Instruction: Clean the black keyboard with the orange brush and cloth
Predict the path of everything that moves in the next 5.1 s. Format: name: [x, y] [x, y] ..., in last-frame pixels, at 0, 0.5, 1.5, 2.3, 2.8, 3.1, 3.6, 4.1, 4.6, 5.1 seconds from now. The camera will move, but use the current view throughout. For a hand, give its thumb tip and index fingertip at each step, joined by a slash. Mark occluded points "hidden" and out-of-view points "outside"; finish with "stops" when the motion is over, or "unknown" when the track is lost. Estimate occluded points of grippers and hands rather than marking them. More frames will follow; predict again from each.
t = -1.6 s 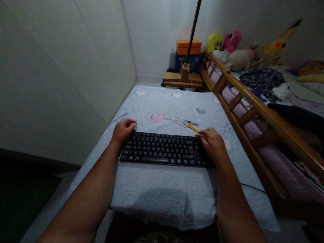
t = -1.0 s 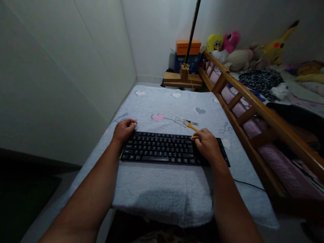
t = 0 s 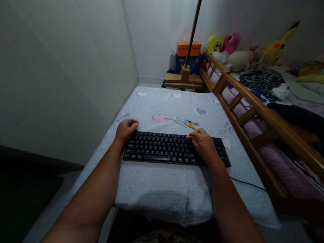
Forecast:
small orange cloth: [189, 138] [202, 138] [179, 136] [198, 138] [207, 140] [192, 138] [181, 140] [191, 141] [198, 141] [195, 141]
right hand: [191, 137]/[187, 139] [204, 138]/[199, 139] [180, 136]/[177, 139] [201, 137]/[196, 138] [210, 139]/[206, 140] [194, 137]/[190, 139] [183, 140]/[179, 143] [195, 141]/[189, 143] [202, 142]/[196, 142] [199, 142]/[193, 143]

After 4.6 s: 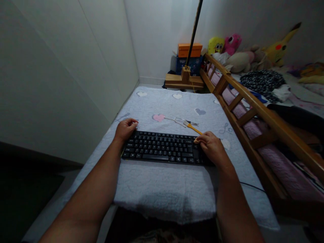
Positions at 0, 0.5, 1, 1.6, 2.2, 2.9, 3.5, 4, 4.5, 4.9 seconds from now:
small orange cloth: [197, 141] [194, 142] [195, 142] [200, 138] [202, 149] [204, 146] [208, 140] [210, 152] [214, 163] [210, 143]
right hand: [201, 142]/[195, 143] [197, 142]/[192, 143] [198, 143]/[193, 143] [202, 139]/[197, 138] [202, 148]/[199, 150] [204, 146]/[201, 147] [208, 140]/[205, 140] [211, 152]/[206, 153] [213, 163]/[210, 165] [211, 144]/[206, 144]

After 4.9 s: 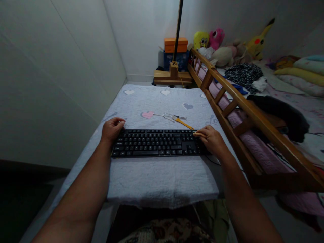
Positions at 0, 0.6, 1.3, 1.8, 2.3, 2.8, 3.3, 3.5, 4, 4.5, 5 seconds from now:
small orange cloth: [197, 134] [200, 140] [205, 139] [205, 141] [210, 154] [207, 133] [212, 148] [214, 153] [205, 133] [208, 145] [212, 151]
right hand: [197, 135]/[193, 136] [201, 140]/[196, 141] [206, 140]/[202, 140] [205, 141]/[201, 142] [209, 155]/[206, 156] [207, 133]/[203, 134] [212, 149]/[208, 150] [214, 154]/[211, 156] [205, 133]/[201, 133] [210, 146]/[204, 145] [213, 152]/[207, 152]

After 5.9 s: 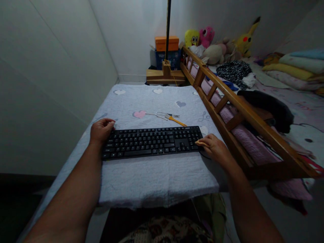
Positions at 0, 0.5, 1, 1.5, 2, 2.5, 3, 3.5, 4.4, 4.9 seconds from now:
small orange cloth: [199, 143] [199, 143] [191, 131] [195, 144] [191, 134] [190, 138] [194, 148] [192, 139] [179, 138] [180, 136]
right hand: [200, 144]/[196, 144] [198, 143]/[196, 145] [191, 132]/[188, 133] [195, 145]/[191, 146] [191, 134]/[188, 135] [191, 138]/[187, 139] [193, 149]/[190, 150] [192, 139]/[189, 140] [178, 137]/[176, 140] [180, 135]/[178, 138]

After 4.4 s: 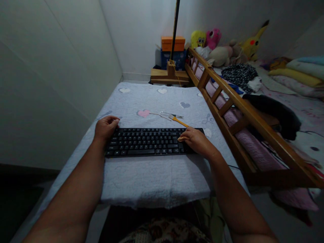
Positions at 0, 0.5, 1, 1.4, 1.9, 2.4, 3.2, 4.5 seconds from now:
small orange cloth: [182, 139] [183, 137] [187, 131] [187, 134] [182, 128] [193, 128] [189, 130] [184, 132]
right hand: [181, 138]/[179, 141] [183, 137]/[181, 139] [187, 131]/[185, 132] [186, 133]/[184, 135] [180, 128]/[179, 129] [191, 127]/[188, 128] [189, 129]/[185, 131] [184, 132]/[181, 133]

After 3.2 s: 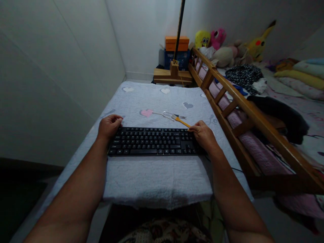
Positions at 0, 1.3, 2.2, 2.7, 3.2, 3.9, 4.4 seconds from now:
small orange cloth: [191, 130] [187, 133] [192, 139] [188, 136] [189, 146] [185, 151] [194, 148]
right hand: [192, 130]/[188, 131] [187, 133]/[184, 133] [193, 139]/[188, 140] [188, 135]/[184, 136] [188, 146]/[185, 148] [186, 151]/[181, 152] [196, 149]/[190, 148]

